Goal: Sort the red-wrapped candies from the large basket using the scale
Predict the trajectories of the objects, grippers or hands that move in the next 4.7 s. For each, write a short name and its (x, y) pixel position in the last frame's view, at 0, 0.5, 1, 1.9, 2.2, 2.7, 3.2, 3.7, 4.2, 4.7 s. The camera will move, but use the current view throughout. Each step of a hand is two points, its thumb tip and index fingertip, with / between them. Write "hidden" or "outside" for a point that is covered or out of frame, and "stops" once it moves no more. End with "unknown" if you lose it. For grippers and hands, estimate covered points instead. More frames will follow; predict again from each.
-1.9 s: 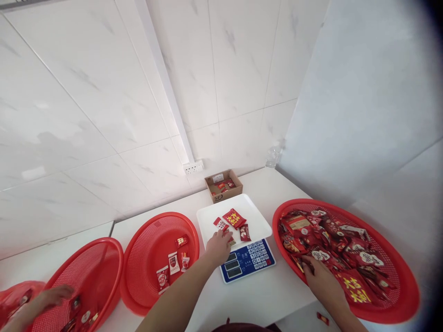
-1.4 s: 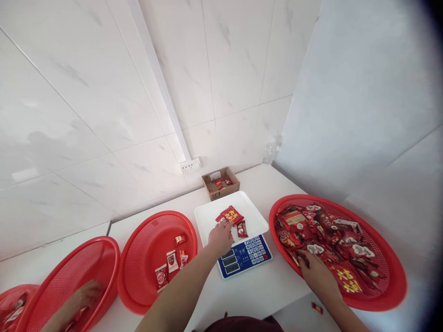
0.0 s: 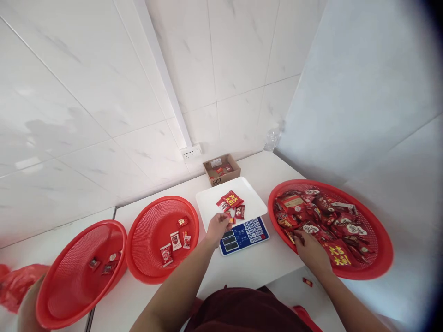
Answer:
large red packet with yellow characters: (232, 199) (232, 199) (232, 199) (232, 199) (232, 199) (232, 199) (233, 196) (231, 198) (233, 199) (241, 210)
dark red candy with white print: (239, 212) (239, 212) (239, 212) (239, 212) (239, 212) (239, 212) (239, 212) (235, 216) (231, 213) (227, 213)
tiny gold and red candy: (231, 220) (233, 212) (233, 212) (233, 211) (233, 211) hidden hidden hidden hidden hidden
left hand: (230, 217)/(228, 217) (225, 248)/(224, 254) (223, 253)/(223, 259) (237, 224)/(237, 217) (232, 223)/(236, 219) (231, 217)/(231, 208) (238, 214)/(243, 206) (236, 223)/(240, 219) (234, 221)/(233, 202) (224, 212)/(224, 204)

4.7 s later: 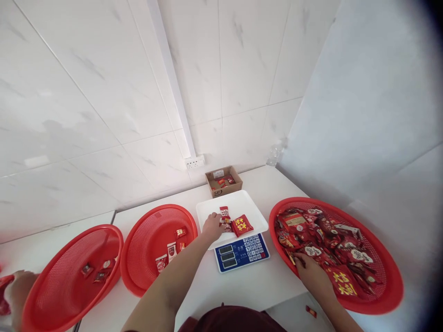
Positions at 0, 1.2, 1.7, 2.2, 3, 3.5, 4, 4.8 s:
large red packet with yellow characters: (242, 225) (242, 225) (246, 223) (231, 254) (224, 283) (232, 282) (252, 290) (290, 257)
red candy with white label: hidden hidden hidden (310, 249) (256, 227) (241, 220) stops
left hand: (224, 225)/(224, 217) (229, 229)/(228, 222) (246, 229)/(241, 217) (237, 255)/(233, 244) (227, 273)/(227, 269) (234, 278)/(234, 268) (253, 285)/(254, 279) (182, 291)/(188, 273)
right hand: (297, 259)/(293, 256) (297, 259)/(292, 256) (298, 258)/(292, 255) (310, 250)/(311, 239) (262, 225)/(260, 226) (248, 261)/(243, 260) (258, 276)/(260, 287) (302, 258)/(301, 265)

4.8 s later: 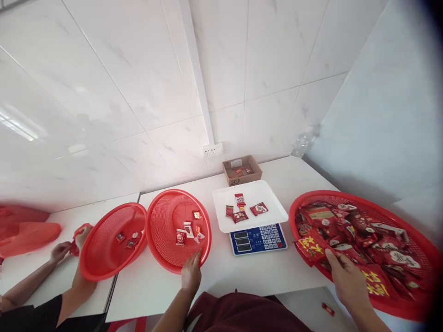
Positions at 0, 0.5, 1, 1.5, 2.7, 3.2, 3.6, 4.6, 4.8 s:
large red packet with yellow characters: (311, 246) (311, 248) (307, 247) (306, 247) (303, 246) stops
red and white oblong candy: (239, 199) (239, 199) (239, 199) (239, 199) (239, 194) (201, 203) hidden hidden hidden
left hand: (199, 263)/(204, 249) (186, 261)/(195, 251) (166, 247)/(178, 237) (243, 215)/(239, 208) (247, 207)/(246, 198) (205, 201)/(207, 199) (213, 202)/(214, 200) (216, 228)/(208, 217) (214, 231)/(210, 221)
right hand: (325, 249)/(323, 256) (322, 249)/(323, 258) (320, 248)/(321, 255) (318, 247)/(319, 254) (315, 246)/(315, 252) stops

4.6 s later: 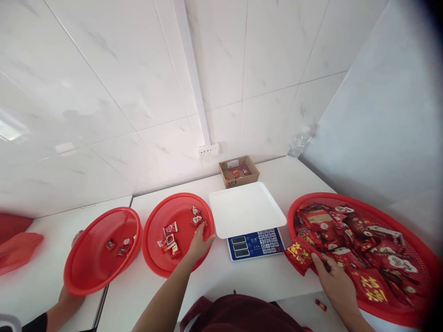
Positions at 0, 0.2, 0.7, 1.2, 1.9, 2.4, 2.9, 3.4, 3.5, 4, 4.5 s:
large red packet with yellow characters: (300, 255) (300, 253) (253, 243) (260, 247) (232, 205) stops
pinkish red packet with white figure: hidden hidden hidden hidden hidden hidden hidden (319, 240) (288, 250) (261, 236) (252, 212)
red packet with white ends: hidden hidden hidden hidden hidden hidden (338, 246) (319, 234) (284, 251) (241, 251) (238, 269)
white candy with red print: hidden hidden hidden hidden hidden hidden hidden hidden hidden (236, 237) (240, 250)
left hand: (212, 235)/(204, 223) (211, 239)/(206, 227) (251, 244)/(251, 238) (254, 246)/(252, 247) (231, 218)/(228, 216) (231, 243)/(230, 240) (238, 247)/(236, 245) (256, 251)/(256, 247) (267, 255)/(264, 244) (239, 243)/(240, 241) (242, 261)/(242, 255)
right hand: (312, 255)/(313, 257) (312, 255)/(313, 258) (264, 239)/(263, 244) (271, 247)/(271, 251) (328, 253)/(322, 250) (344, 253)/(354, 248) (351, 251)/(352, 256) (332, 237)/(330, 242) (297, 243)/(295, 245) (262, 235)/(259, 231) (244, 249)/(241, 251)

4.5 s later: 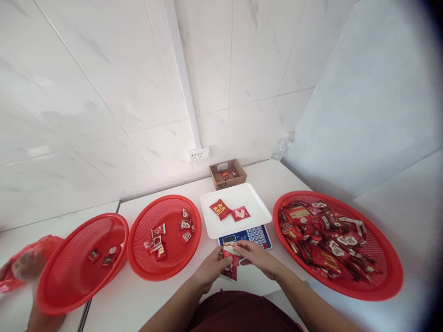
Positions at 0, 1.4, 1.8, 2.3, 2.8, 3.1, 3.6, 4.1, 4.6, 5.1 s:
red packet with white ends: (230, 266) (233, 261) (229, 263) (223, 263) (213, 264) (210, 255) (218, 262) stops
white candy with red print: (231, 248) (232, 220) stops
narrow red and white candy: hidden hidden hidden (275, 213) (234, 199) stops
small shiny red candy: hidden hidden hidden hidden hidden hidden hidden (320, 248) (330, 240) (281, 225)
left hand: (233, 257)/(233, 252) (237, 251)/(237, 252) (233, 254)/(232, 255) (224, 252)/(224, 255) (214, 252)/(213, 256) (212, 247)/(211, 250) (219, 251)/(219, 254) stops
right hand: (235, 246)/(232, 249) (312, 236)/(311, 231) (308, 244)/(308, 239) (275, 210)/(272, 209) (251, 211)/(247, 207) (302, 234)/(298, 232) (309, 245)/(311, 246) (318, 243)/(322, 247) (333, 241)/(329, 235) (280, 224)/(276, 219)

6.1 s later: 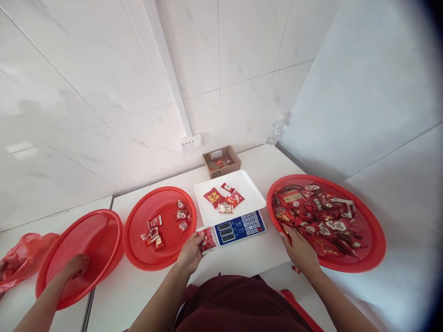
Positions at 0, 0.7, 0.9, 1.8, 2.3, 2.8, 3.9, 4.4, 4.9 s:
round red plastic basket: (160, 228) (160, 228) (160, 228) (160, 228) (160, 228) (160, 228) (154, 266) (127, 275) (87, 287)
round red plastic basket: (80, 258) (80, 258) (80, 258) (80, 258) (80, 258) (80, 258) (63, 283) (107, 237) (133, 208)
red packet with white ends: (206, 240) (204, 241) (205, 241) (205, 240) (208, 241) (226, 253) (276, 231) stops
left hand: (207, 231)/(206, 233) (208, 231)/(207, 235) (210, 233)/(208, 236) (210, 236)/(207, 232) (213, 236)/(209, 236) (233, 252)/(227, 244) (130, 251)/(119, 251) unknown
right hand: (282, 233)/(281, 225) (282, 233)/(280, 226) (282, 233)/(280, 226) (282, 233)/(280, 226) (281, 234)/(281, 226) (252, 239)/(249, 228) (281, 226)/(285, 234) stops

